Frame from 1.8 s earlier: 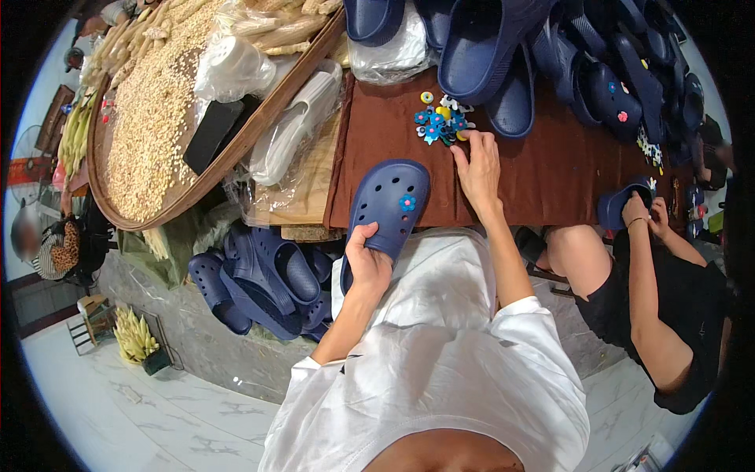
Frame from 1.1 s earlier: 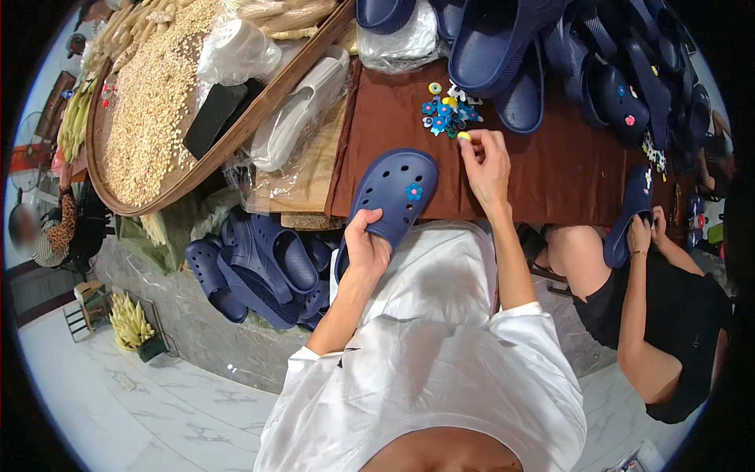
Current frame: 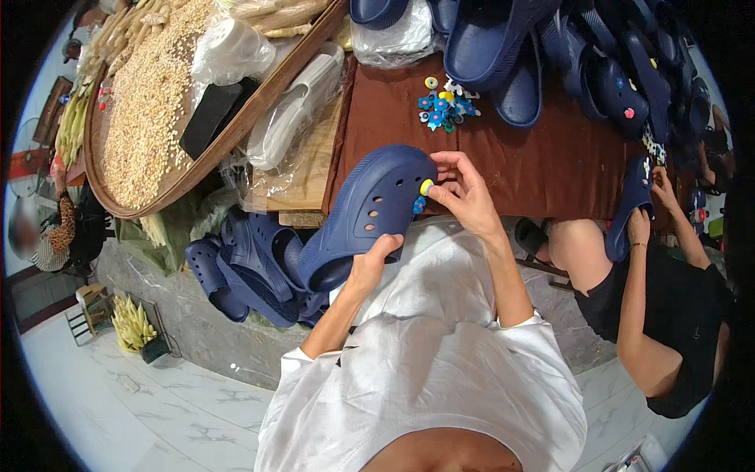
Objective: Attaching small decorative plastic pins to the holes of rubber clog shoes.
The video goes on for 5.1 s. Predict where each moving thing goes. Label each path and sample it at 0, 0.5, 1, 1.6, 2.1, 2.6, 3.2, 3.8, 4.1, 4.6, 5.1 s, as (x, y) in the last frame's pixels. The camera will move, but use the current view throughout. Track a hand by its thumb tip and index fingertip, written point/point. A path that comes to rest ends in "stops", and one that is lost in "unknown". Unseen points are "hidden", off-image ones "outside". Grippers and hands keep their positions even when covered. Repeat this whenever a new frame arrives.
navy rubber clog: (365, 212) (364, 208) (367, 210) (368, 206) (374, 202) (382, 197) (380, 198) (366, 203) (360, 204) (360, 215) (356, 217)
round yellow charm: (427, 188) (420, 190) (423, 183) (420, 183) (423, 180) (415, 172) (429, 177) (430, 184) (430, 189) (424, 196) (423, 196)
green and white charm: (449, 126) (449, 126) (449, 126) (449, 126) (449, 126) (449, 126) (450, 126) (422, 170) (424, 177) (426, 186) (423, 191)
left hand: (392, 235)/(389, 227) (372, 217)/(378, 198) (392, 237)/(388, 229) (375, 221)/(380, 197) (379, 219)/(388, 195) (370, 209)/(381, 184) (388, 213)/(385, 192) (402, 225)/(391, 195) (402, 232)/(397, 203) (399, 244)/(398, 231) (398, 251)/(395, 244)
right hand: (427, 189)/(433, 159) (424, 196)/(425, 181) (421, 183)/(428, 182) (424, 190)/(424, 174) (427, 183)/(429, 173) (444, 165)/(443, 156) (449, 131)/(459, 126) (428, 173)/(428, 163) (430, 179)/(432, 169) (426, 188)/(430, 155) (425, 190)/(427, 153)

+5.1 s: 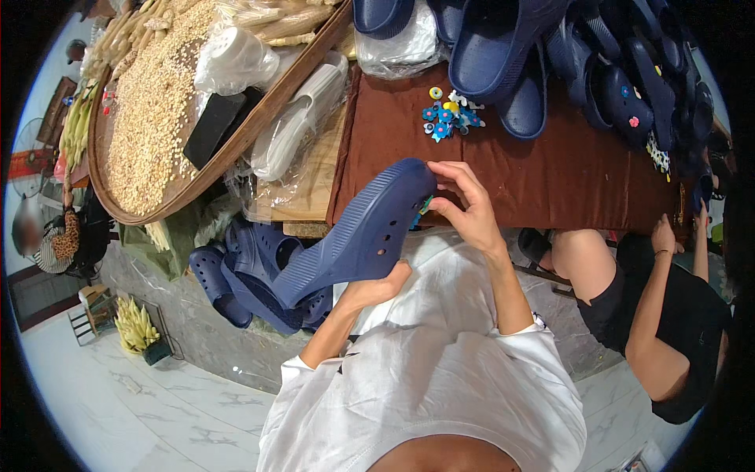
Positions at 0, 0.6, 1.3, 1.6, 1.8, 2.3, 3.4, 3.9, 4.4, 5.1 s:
navy rubber clog: (360, 230) (362, 222) (383, 217) (380, 218) (377, 219) (367, 221) (375, 213) (377, 214) (382, 221) (375, 219)
round yellow charm: (426, 209) (424, 209) (432, 205) (440, 210) (439, 210) hidden (449, 205) (448, 218) (446, 230) hidden
green and white charm: (426, 205) (412, 193) (416, 189) (426, 193) (425, 192) hidden (439, 191) (436, 191) (439, 212) hidden
pink and white lollipop charm: hidden hidden hidden (454, 131) (451, 138) (417, 192) (419, 186) (420, 180) (420, 200) hidden
blue flower charm: hidden hidden hidden hidden hidden hidden hidden (440, 132) (439, 133) (415, 213)
left hand: (401, 263)/(398, 256) (393, 249)/(387, 219) (381, 219)/(382, 202) (393, 225)/(386, 204) (394, 225)/(386, 203) (408, 230)/(401, 202) (408, 227)/(401, 198) (389, 214)/(392, 195) (377, 223)/(385, 210) (402, 221)/(398, 202)
right hand: (428, 203)/(431, 166) (417, 193)/(420, 164) (447, 153)/(453, 145) (447, 138)/(455, 130) (454, 141)/(456, 136) (427, 197)/(425, 188) (417, 195)/(426, 173) (415, 181)/(426, 166) (443, 139)/(444, 125) (425, 212)/(420, 199)

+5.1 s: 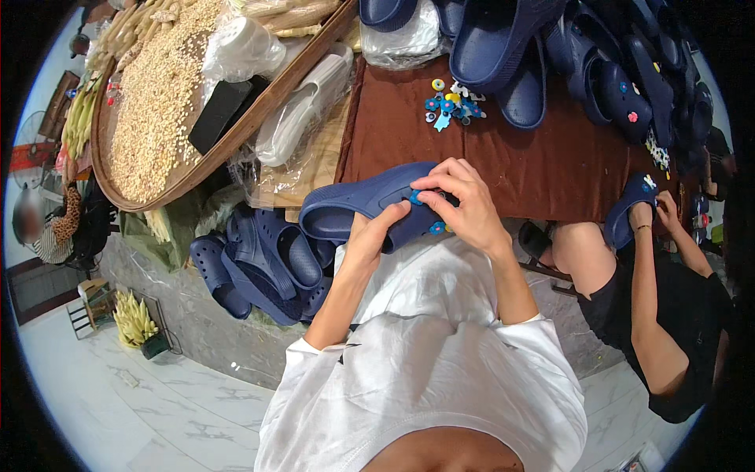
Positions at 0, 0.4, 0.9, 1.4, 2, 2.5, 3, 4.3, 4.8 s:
pink and white lollipop charm: hidden hidden hidden (437, 208) (442, 205) (443, 203) (441, 199) (430, 176) (431, 176)
blue flower charm: (416, 197) (414, 200) (414, 207) (414, 209) (417, 205) (420, 200) (419, 198) (408, 177) (408, 178)
left hand: (404, 206)/(400, 189) (410, 206)/(406, 189) (416, 217)/(412, 194) (410, 209)/(406, 191) (414, 214)/(412, 197) (396, 211)/(400, 196) (397, 210)/(400, 197) (376, 200)/(380, 202) (382, 198)/(388, 198)
right hand: (427, 197)/(422, 185) (423, 203)/(425, 192) (426, 206)/(429, 199) (425, 209)/(425, 187) (424, 206)/(421, 176) (422, 210)/(422, 190) (421, 208)/(424, 190) (445, 136)/(446, 123) (427, 126)/(436, 113)

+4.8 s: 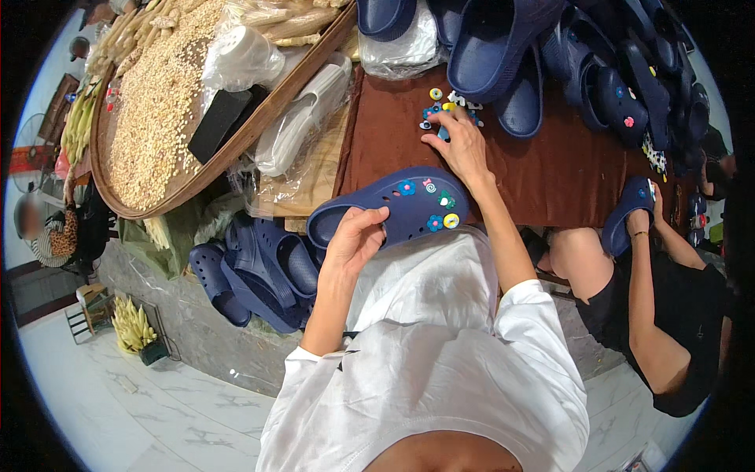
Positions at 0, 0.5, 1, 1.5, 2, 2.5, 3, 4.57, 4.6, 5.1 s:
pink and white lollipop charm: (429, 185) (441, 199) hidden hidden hidden hidden hidden hidden hidden hidden
blue flower charm: (407, 188) (418, 197) (418, 201) (417, 205) (417, 208) (418, 211) hidden (425, 197) stops
pale blue rounded charm: hidden (432, 125) (406, 203) (404, 210) (405, 213) (403, 211) (398, 208) (409, 205) stops
left hand: (381, 207)/(387, 207) (396, 209)/(401, 203) (392, 203)/(398, 199) (397, 205)/(398, 198) (404, 213)/(397, 198) (387, 201)/(393, 201) (377, 201)/(387, 210) (393, 219)/(395, 212) (394, 219)/(397, 212) (402, 210)/(402, 211)
right hand: (425, 135)/(434, 122) (426, 130)/(436, 123) (413, 206)/(417, 198) (412, 216)/(415, 206) (427, 219)/(428, 208) (411, 226)/(415, 206) (401, 209)/(410, 203) (414, 219)/(412, 208) (414, 220)/(412, 209) (412, 221)/(415, 216)

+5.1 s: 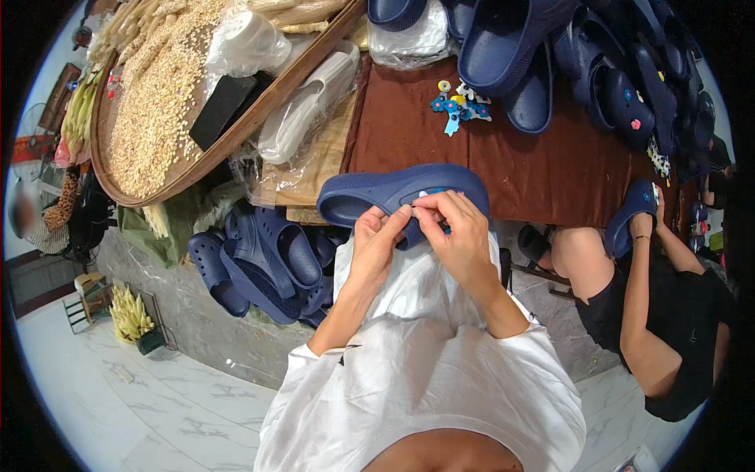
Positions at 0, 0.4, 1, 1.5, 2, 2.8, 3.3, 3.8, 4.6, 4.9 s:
navy rubber clog: (403, 201) (406, 200) (402, 202) (402, 200) (401, 198) (397, 188) (395, 185) (400, 189) stops
round yellow charm: hidden hidden hidden hidden hidden (459, 193) (458, 183) (456, 174) stops
green and white charm: hidden hidden hidden hidden hidden (451, 173) (449, 163) (441, 157) stops
blue flower charm: (436, 190) (436, 191) hidden hidden hidden (409, 167) (408, 156) (402, 161) stops
pale blue rounded charm: (420, 198) (421, 198) (418, 201) (416, 198) (413, 199) (393, 174) (391, 164) (387, 171) stops
small white-blue figure charm: hidden hidden hidden hidden hidden hidden hidden (467, 113) (436, 186) (433, 190)
left hand: (409, 202)/(408, 203) (408, 204)/(409, 198) (411, 207)/(413, 197) (400, 195)/(409, 200) (400, 193)/(403, 205) (384, 179)/(387, 180) (420, 197)/(415, 189) (413, 193)/(416, 196) (416, 200)/(421, 196) (414, 203)/(417, 201)
right hand: (419, 213)/(422, 209) (421, 211)/(423, 203) (437, 209)/(434, 196) (430, 199)/(428, 186) (425, 197)/(428, 188) (464, 122)/(469, 109) (463, 118)/(471, 107) (463, 115)/(467, 103) (438, 195)/(445, 189) (441, 200)/(442, 191)

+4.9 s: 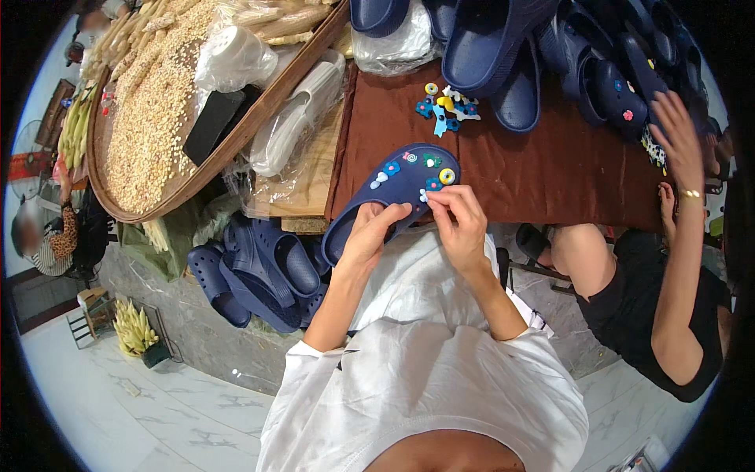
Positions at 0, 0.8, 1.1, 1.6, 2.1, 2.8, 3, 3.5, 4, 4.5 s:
round yellow charm: (447, 176) (437, 175) (440, 186) (436, 181) (432, 170) (425, 161) (423, 162) (426, 166) stops
green and white charm: (432, 160) (419, 162) (426, 169) (417, 166) (413, 160) (406, 152) (404, 153) stops
pink and white lollipop charm: (409, 157) (396, 161) (403, 161) (392, 164) (390, 162) (383, 154) stops
blue flower charm: (392, 169) (380, 177) (381, 174) (373, 180) (375, 178) (370, 172) stops
pale blue rounded charm: (379, 179) (370, 190) (367, 186) (361, 195) (366, 193) (361, 188) stops
small white-blue figure charm: (423, 195) (414, 198) (413, 206) (409, 208) (414, 199) (410, 189) (408, 191) (405, 193) stops
blue flower charm: hidden (453, 125) (453, 125) (453, 125) (453, 125) (455, 124) (437, 161) (404, 208) stops
left hand: (406, 208)/(409, 207) (407, 211)/(408, 202) (413, 211)/(404, 195) (411, 218)/(398, 195) (409, 218)/(404, 196) (397, 210)/(396, 193) (395, 212)/(394, 197) (411, 214)/(400, 199) (400, 212)/(387, 198) (403, 209)/(390, 197)
right hand: (433, 204)/(433, 195) (425, 204)/(424, 196) (425, 216)/(420, 207) (417, 211)/(441, 190) (429, 200)/(437, 191) (454, 129)/(460, 120) (448, 159)/(446, 154) (414, 204)/(412, 200) (420, 213)/(418, 207) (421, 216)/(419, 209)

